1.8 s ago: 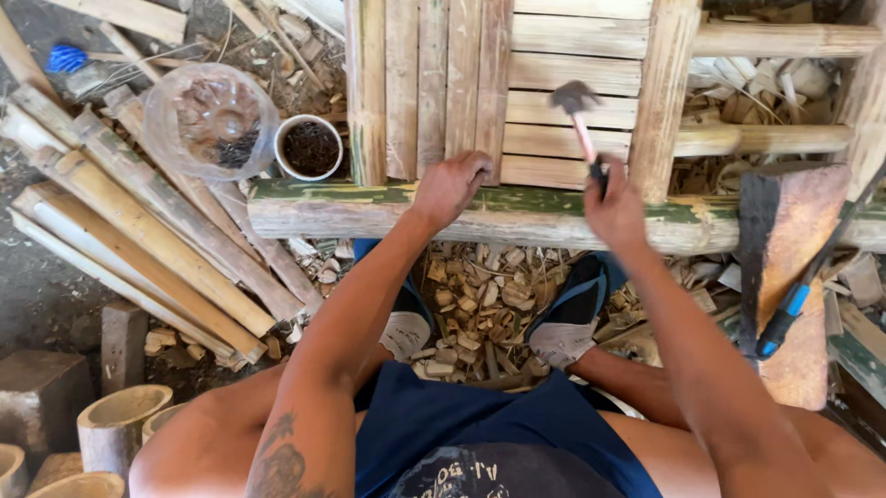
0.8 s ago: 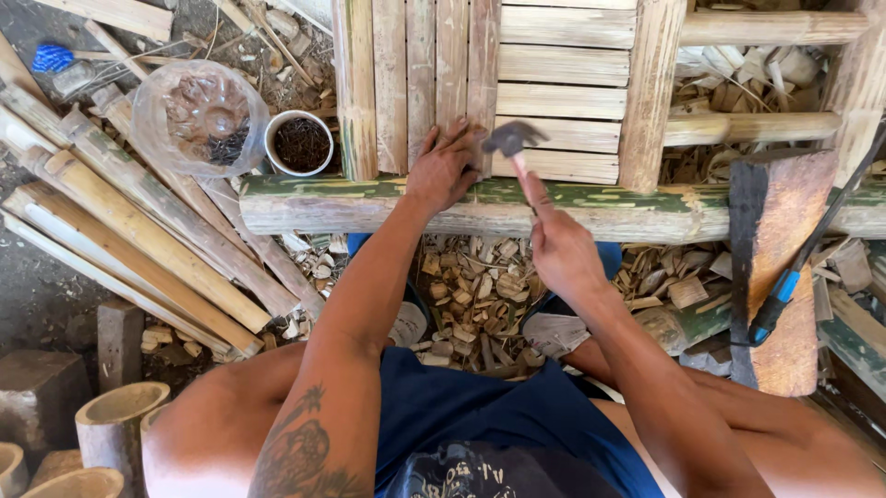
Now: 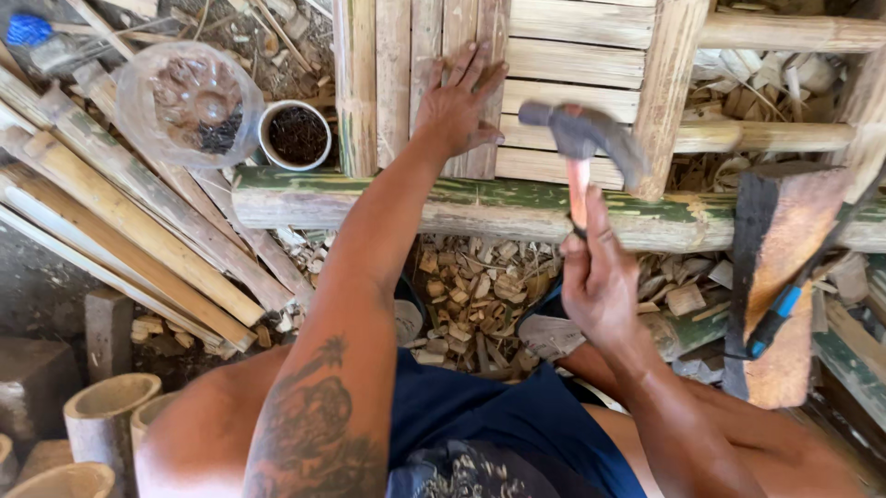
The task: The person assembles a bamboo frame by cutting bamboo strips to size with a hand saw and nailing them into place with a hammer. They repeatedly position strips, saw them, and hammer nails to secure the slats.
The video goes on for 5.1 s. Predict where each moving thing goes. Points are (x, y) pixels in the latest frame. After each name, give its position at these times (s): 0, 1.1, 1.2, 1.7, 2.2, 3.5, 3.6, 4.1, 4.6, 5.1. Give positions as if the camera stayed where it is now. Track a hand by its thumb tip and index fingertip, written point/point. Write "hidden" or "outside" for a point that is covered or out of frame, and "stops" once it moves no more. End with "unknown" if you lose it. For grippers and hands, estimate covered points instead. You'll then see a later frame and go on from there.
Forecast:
claw hammer with orange and black handle: (579, 180) (514, 191) (512, 183) (490, 129) (443, 109) outside outside outside outside outside
left hand: (504, 140)/(508, 62) (497, 139)/(500, 58) (498, 136)/(501, 54) (384, 71)/(378, 67) (332, 81)/(335, 87) outside outside outside (517, 32)/outside (512, 35)/outside
right hand: (572, 238)/(584, 192) (533, 229)/(540, 178) (531, 235)/(532, 189) (504, 181)/(509, 127) (464, 165)/(465, 115) (587, 34)/outside (590, 24)/outside (560, 22)/outside (557, 49)/outside (572, 34)/outside

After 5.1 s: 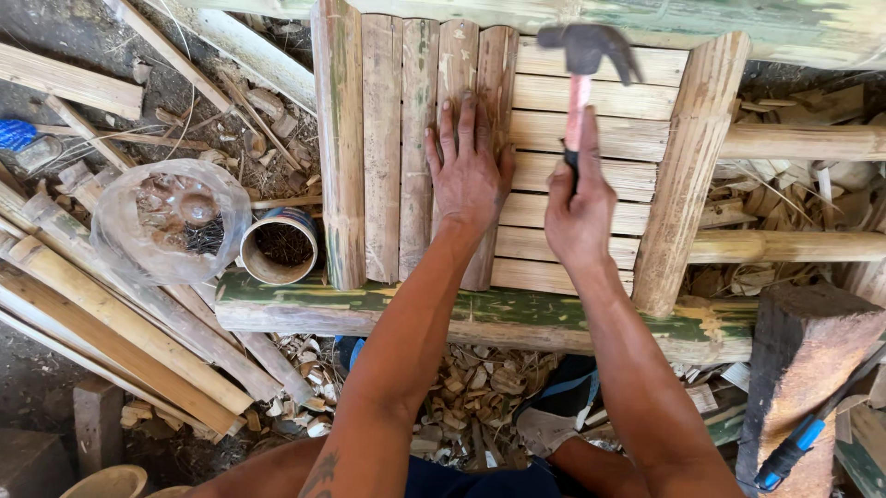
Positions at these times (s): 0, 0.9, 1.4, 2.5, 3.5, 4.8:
claw hammer with orange and black handle: (577, 108) (558, 84) (456, 167) (381, 180) stops
flat brown bamboo strip: (131, 297) (131, 297) (131, 297) (180, 284) (519, 179) (503, 209)
left hand: (509, 149)/(475, 104) (513, 151)/(484, 105) (278, 166)/(266, 151) (267, 334)/(207, 332) (505, 222)/(538, 230) (489, 282)/(516, 248)
right hand: (572, 166)/(600, 113) (586, 131)/(615, 68) (438, 225)/(444, 196) (368, 371)/(360, 352) (515, 297)/(534, 272) (594, 231)/(591, 218)

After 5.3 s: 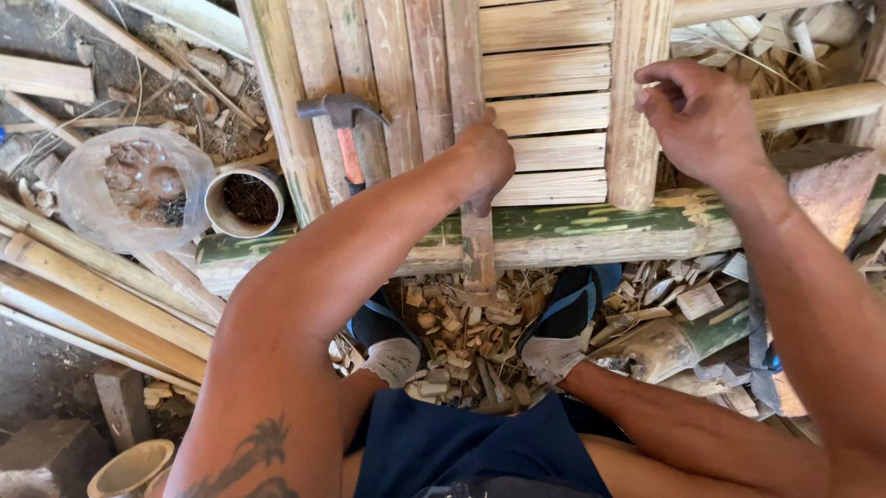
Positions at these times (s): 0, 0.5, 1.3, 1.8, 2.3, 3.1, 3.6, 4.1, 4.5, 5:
flat brown bamboo strip: (471, 125) (612, 106) (758, 164) (809, 184) outside (839, 284) (831, 276) (823, 268) (809, 280) (839, 281)
left hand: (476, 219)/(479, 188) (662, 187)/(647, 155) (827, 189)/(768, 161) (701, 183)/(734, 143) (777, 294)/(802, 261) (743, 300)/(724, 283) (753, 293)/(720, 283) (744, 282)/(718, 271) (745, 292)/(717, 285) (754, 288)/(743, 262)
right hand: (638, 91)/(635, 76) (848, 279)/outside (808, 253)/(854, 241) (830, 253)/(870, 248) outside (843, 299)/(869, 309) (818, 296)/(836, 303) (823, 298)/(840, 308) (849, 316)/(875, 319) (845, 312)/(883, 316)

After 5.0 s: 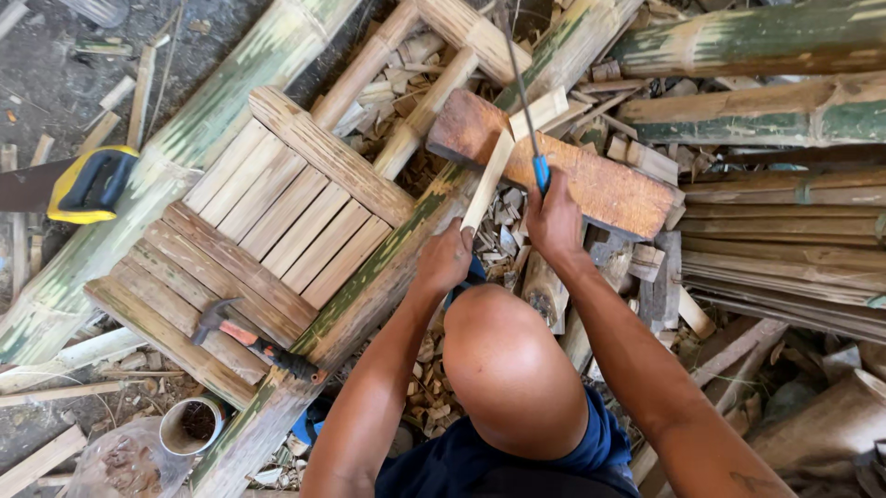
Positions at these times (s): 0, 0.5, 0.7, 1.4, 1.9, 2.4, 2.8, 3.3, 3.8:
machete with blue and black handle: (523, 100) (511, 115) (493, 119) (427, 224) stops
flat brown bamboo strip: (485, 191) (430, 149) (372, 200) (197, 327) (210, 316) (208, 318) (210, 315) (202, 308) (199, 312)
left hand: (468, 232)/(460, 222) (425, 212)/(418, 198) (371, 245)/(348, 212) (243, 309)/(241, 267) (285, 315)/(234, 280) (292, 325)/(236, 282) (288, 317)/(246, 285) (275, 328)/(258, 299) (292, 326)/(259, 298)
right hand: (533, 190)/(550, 172) (533, 200)/(549, 189) (532, 192)/(551, 159) (288, 308)/(281, 297) (294, 306)/(274, 288) (300, 306)/(272, 278) (288, 310)/(276, 277) (291, 309)/(281, 274) (290, 289)/(270, 270)

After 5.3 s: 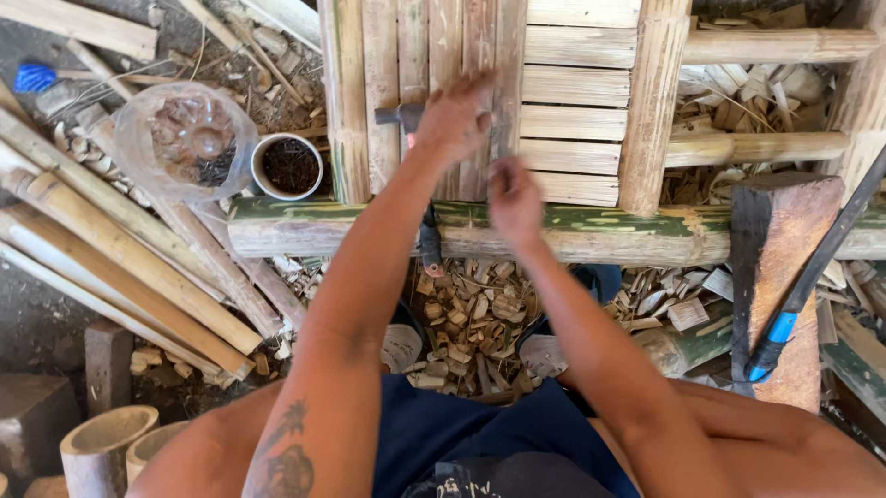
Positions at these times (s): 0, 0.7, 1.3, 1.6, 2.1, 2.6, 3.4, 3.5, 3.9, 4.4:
claw hammer with orange and black handle: (417, 166) (420, 138) (499, 174) (582, 221) (534, 234) (541, 229) (539, 232) (562, 242) (532, 249) (400, 156)
flat brown bamboo strip: (507, 83) (526, 75) stops
left hand: (494, 116)/(502, 69) (327, 122)/(329, 127) (374, 127)/(377, 122) (500, 192)/(501, 185) (505, 208)/(526, 174) (502, 211)/(517, 187) (482, 188)/(525, 148) (477, 187)/(525, 147) (478, 183)/(523, 141) (332, 113)/(333, 107)
right hand: (497, 168)/(490, 163) (444, 190)/(457, 169) (496, 210)/(508, 188) (587, 245)/(600, 227) (562, 275)/(555, 224) (560, 274)/(558, 217) (553, 272)/(558, 226) (557, 269)/(562, 226) (546, 279)/(543, 235) (440, 188)/(444, 146)

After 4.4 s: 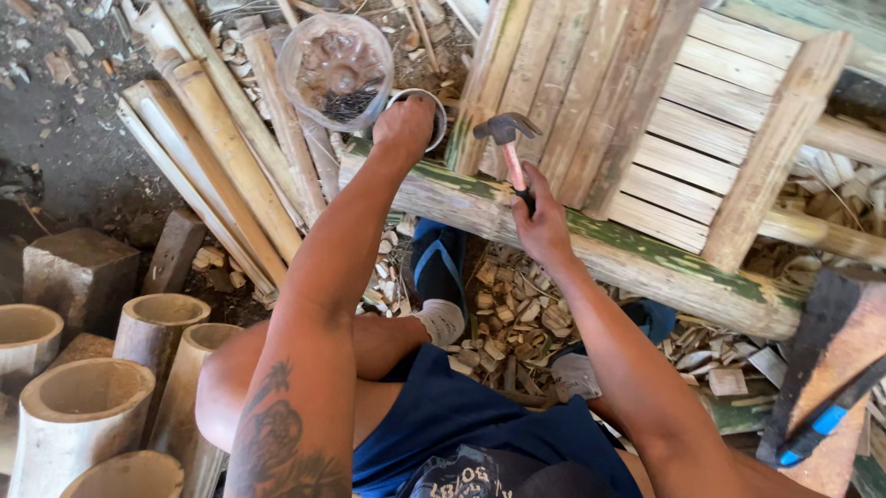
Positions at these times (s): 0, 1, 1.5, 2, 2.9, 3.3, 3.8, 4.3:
claw hammer with orange and black handle: (514, 166) (520, 163) (520, 162) (650, 37) outside (695, 28) (690, 49) (718, 46)
left hand: (422, 116)/(422, 111) (407, 119)/(406, 120) (409, 125)/(401, 118) (593, 55)/(593, 38) (632, 28)/(624, 20) (638, 17)/(631, 8) (644, 16)/(639, 5) (635, 82)/(624, 39)
right hand: (519, 202)/(531, 164) (510, 196)/(527, 168) (510, 196)/(525, 169) (662, 101)/(670, 38) (727, 19)/outside (694, 66)/(708, 13) (678, 97)/(703, 36) (700, 78)/(741, 19)

